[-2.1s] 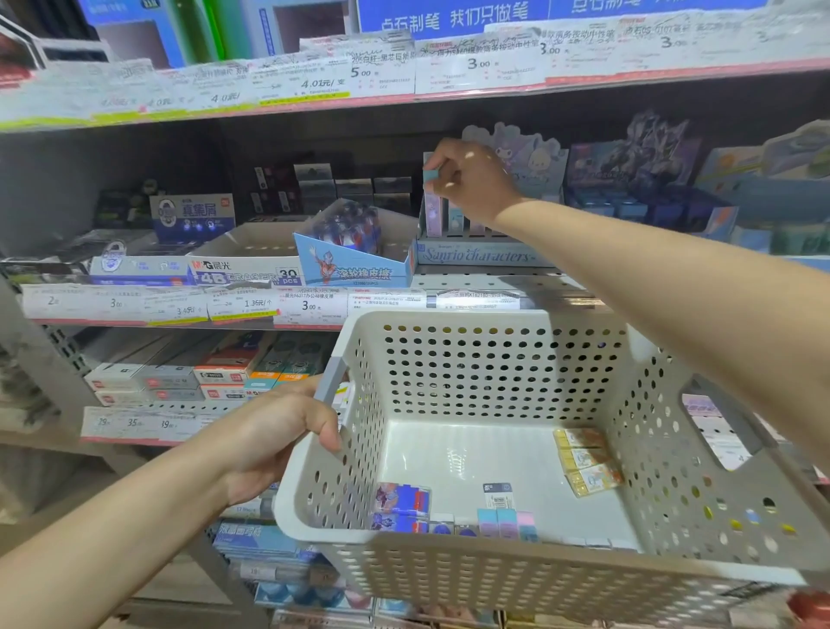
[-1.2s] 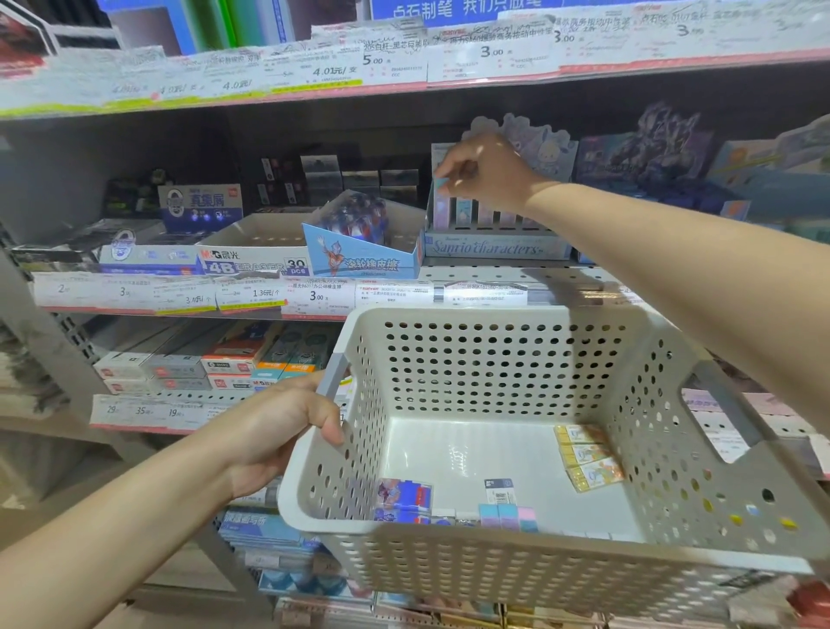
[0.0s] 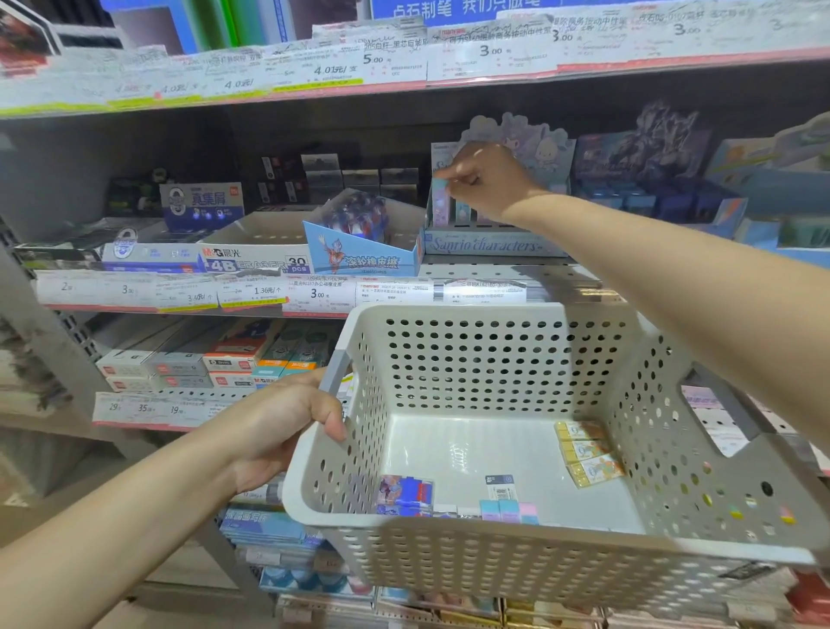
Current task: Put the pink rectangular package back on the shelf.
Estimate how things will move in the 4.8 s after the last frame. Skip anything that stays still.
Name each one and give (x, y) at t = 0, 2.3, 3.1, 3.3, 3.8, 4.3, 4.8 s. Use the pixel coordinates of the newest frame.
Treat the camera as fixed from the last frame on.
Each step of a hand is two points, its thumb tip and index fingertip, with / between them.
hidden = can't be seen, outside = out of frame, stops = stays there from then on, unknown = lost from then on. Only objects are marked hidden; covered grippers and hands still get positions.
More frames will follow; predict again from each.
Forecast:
blue-capped lilac rectangular package: (510, 512) (508, 513) (492, 238) (492, 208) (470, 191) (463, 192) (467, 200)
left hand: (335, 445)/(382, 397) (353, 438)/(390, 392) (353, 439)/(383, 407) (348, 443)/(396, 393) (346, 447)/(388, 396) (347, 432)/(396, 389) (346, 426)/(401, 377)
right hand: (449, 178)/(436, 171) (513, 519)/(506, 497) (499, 217)/(478, 201) (501, 188)/(484, 159) (485, 173)/(459, 156) (471, 175)/(449, 156) (472, 190)/(454, 173)

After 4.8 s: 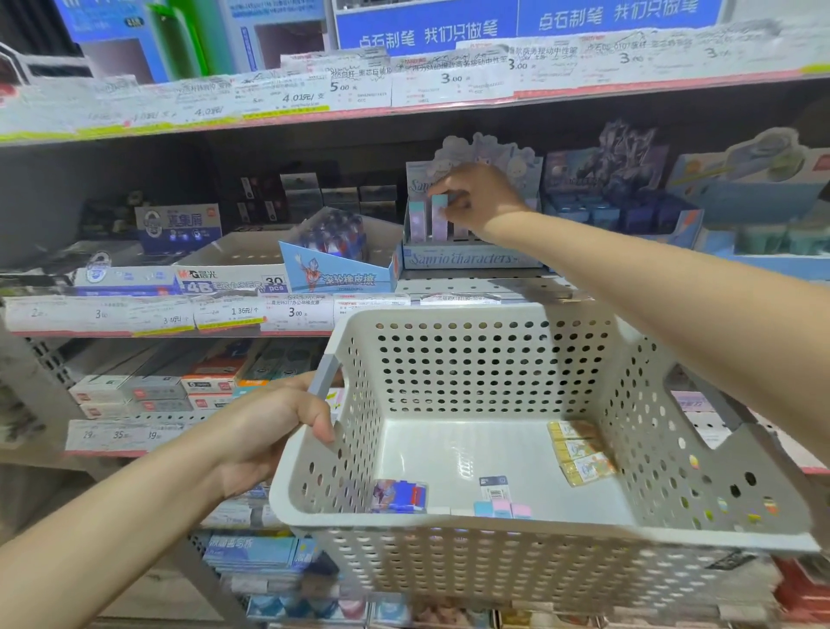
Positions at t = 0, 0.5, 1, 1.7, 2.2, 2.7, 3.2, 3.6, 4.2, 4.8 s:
pink-capped blue rectangular package: (521, 511) (521, 511) (521, 511) (521, 511) (508, 506) (495, 484) (458, 319) (473, 211) (458, 211) (460, 218)
right hand: (446, 206)/(428, 191) (474, 214)/(429, 197) (453, 226)/(436, 201) (531, 478)/(532, 473) (519, 494)/(523, 494) (501, 467)/(491, 459) (462, 295)/(452, 294) (479, 203)/(469, 179) (465, 198)/(448, 181) (464, 209)/(453, 189)

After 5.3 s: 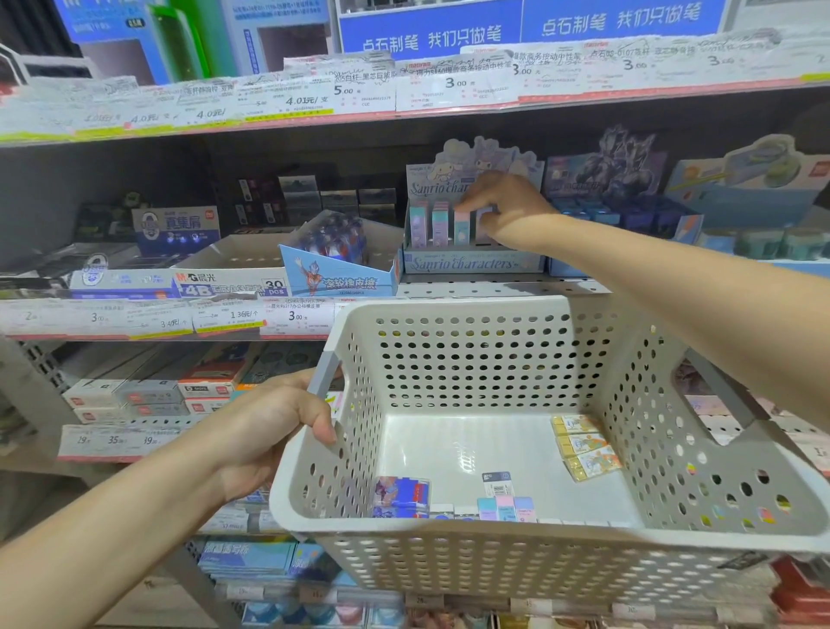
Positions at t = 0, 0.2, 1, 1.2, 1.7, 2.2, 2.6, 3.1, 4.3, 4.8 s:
blue-capped lilac rectangular package: (488, 510) (488, 510) (488, 510) (488, 510) (486, 513) (481, 442) (485, 266) (484, 212) (484, 225) (484, 225)
left hand: (321, 448)/(381, 396) (321, 448)/(380, 396) (323, 449)/(380, 397) (323, 450)/(383, 398) (324, 451)/(382, 394) (327, 453)/(380, 403) (338, 450)/(379, 396) (324, 450)/(382, 395) stops
right hand: (486, 211)/(458, 203) (498, 210)/(456, 203) (510, 476)/(513, 489) (514, 495)/(519, 492) (485, 519)/(497, 499) (464, 419)/(454, 410) (486, 255)/(471, 233) (490, 201)/(480, 183) (489, 278)/(477, 266) (522, 497)/(526, 502)

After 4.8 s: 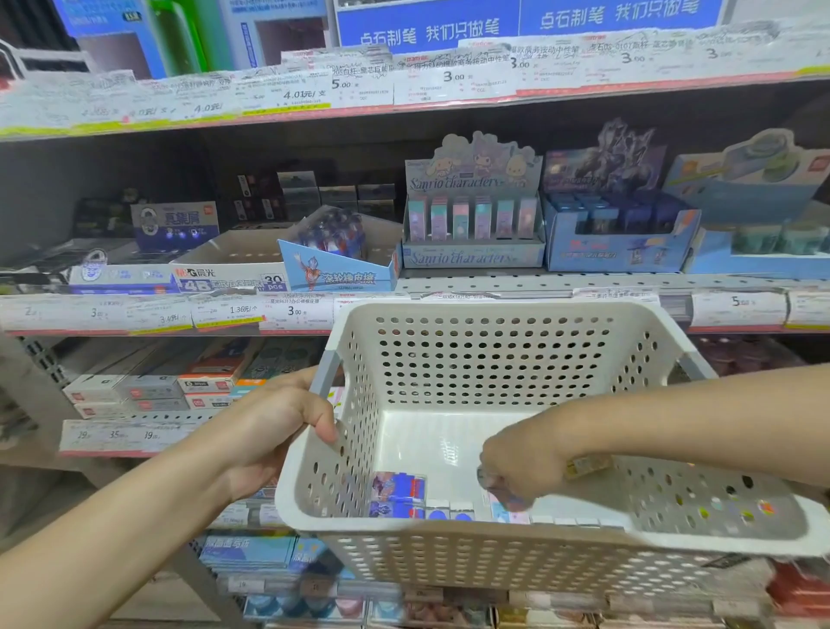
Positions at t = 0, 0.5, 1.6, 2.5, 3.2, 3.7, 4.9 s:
pink-capped blue rectangular package: (501, 512) (499, 508) (504, 215) (509, 208) (505, 216) stops
right hand: (520, 490)/(524, 495) (506, 511)/(491, 495) (511, 204)/(497, 180) (517, 196)/(502, 176) (538, 202)/(499, 180) (545, 205)/(501, 193) (518, 500)/(537, 501)

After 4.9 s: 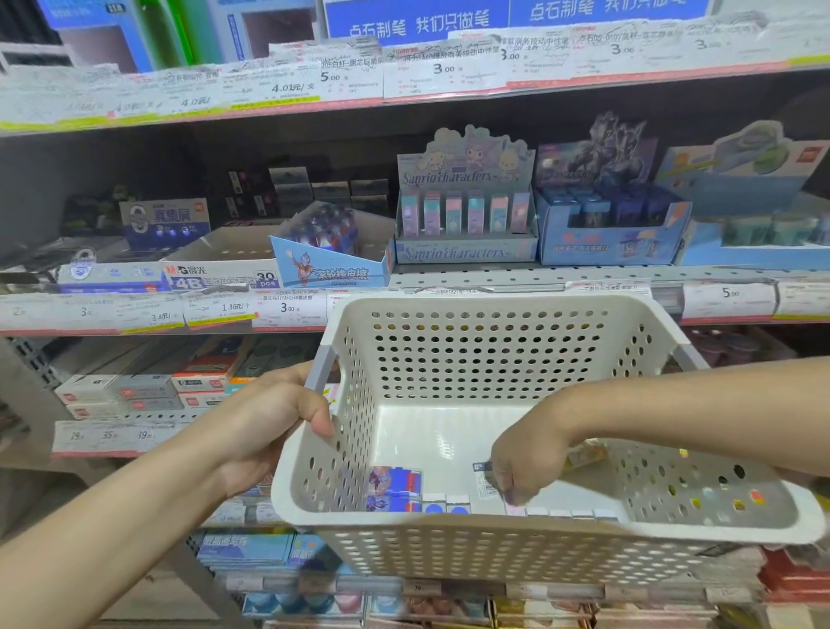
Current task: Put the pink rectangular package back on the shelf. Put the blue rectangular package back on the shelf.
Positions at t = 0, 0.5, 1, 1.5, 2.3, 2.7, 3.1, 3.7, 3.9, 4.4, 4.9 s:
white perforated plastic basket: (516, 437) (514, 438) (513, 437) (516, 437) (513, 435) (513, 436) (512, 438) (524, 443) (535, 449) (499, 471) (248, 558)
purple-capped pink rectangular package: (515, 507) (497, 485) (502, 242) (521, 198) (522, 206) (522, 215) (523, 214) (523, 214) (523, 214) (523, 214) hidden
left hand: (321, 440)/(379, 382) (320, 443)/(378, 388) (322, 441)/(380, 385) (321, 440)/(380, 382) (322, 439)/(380, 382) (323, 441)/(377, 385) (322, 440)/(377, 381) (332, 452)/(385, 396) (343, 461)/(394, 404) (300, 516)/(346, 420) outside/(93, 510)
right hand: (513, 492)/(532, 493) (492, 472)/(484, 463) (506, 223)/(496, 212) (532, 174)/(519, 167) (523, 193)/(519, 178) (525, 199)/(524, 197) (527, 192)/(521, 186) (450, 450)/(447, 462) (478, 487)/(483, 496) (430, 524)/(423, 520) (216, 605)/(224, 598)

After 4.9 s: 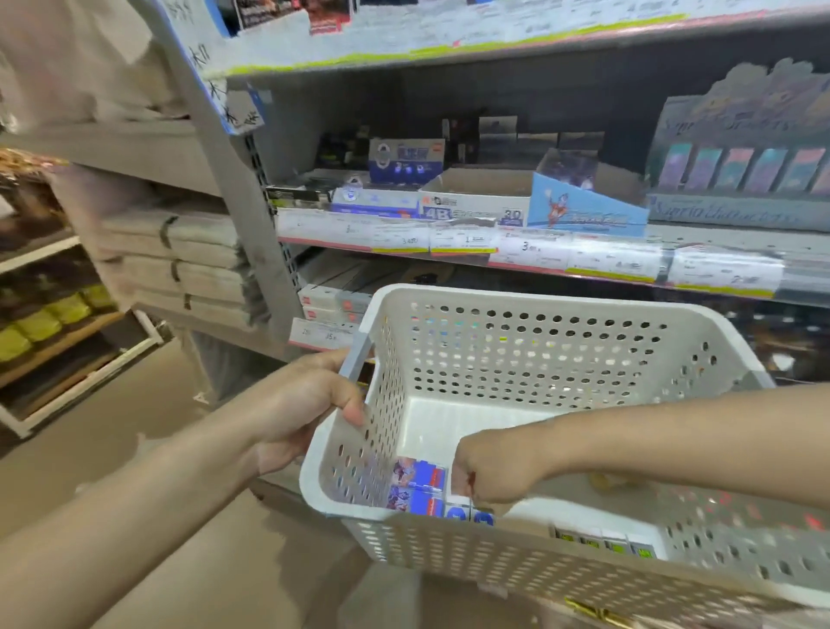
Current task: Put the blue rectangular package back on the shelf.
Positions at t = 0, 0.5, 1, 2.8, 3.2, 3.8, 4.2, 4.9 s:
white perforated plastic basket: (545, 447) (360, 426) (346, 352) (312, 301) (313, 302) (309, 302) (316, 309) (316, 303)
left hand: (355, 429)/(409, 377) (203, 415)/(254, 365) (218, 346)/(254, 308) (205, 284)/(267, 253) (208, 285)/(268, 255) (210, 286)/(260, 255) (227, 290)/(257, 256) (231, 288)/(258, 254)
right hand: (459, 484)/(454, 483) (326, 490)/(336, 478) (324, 419)/(323, 411) unknown

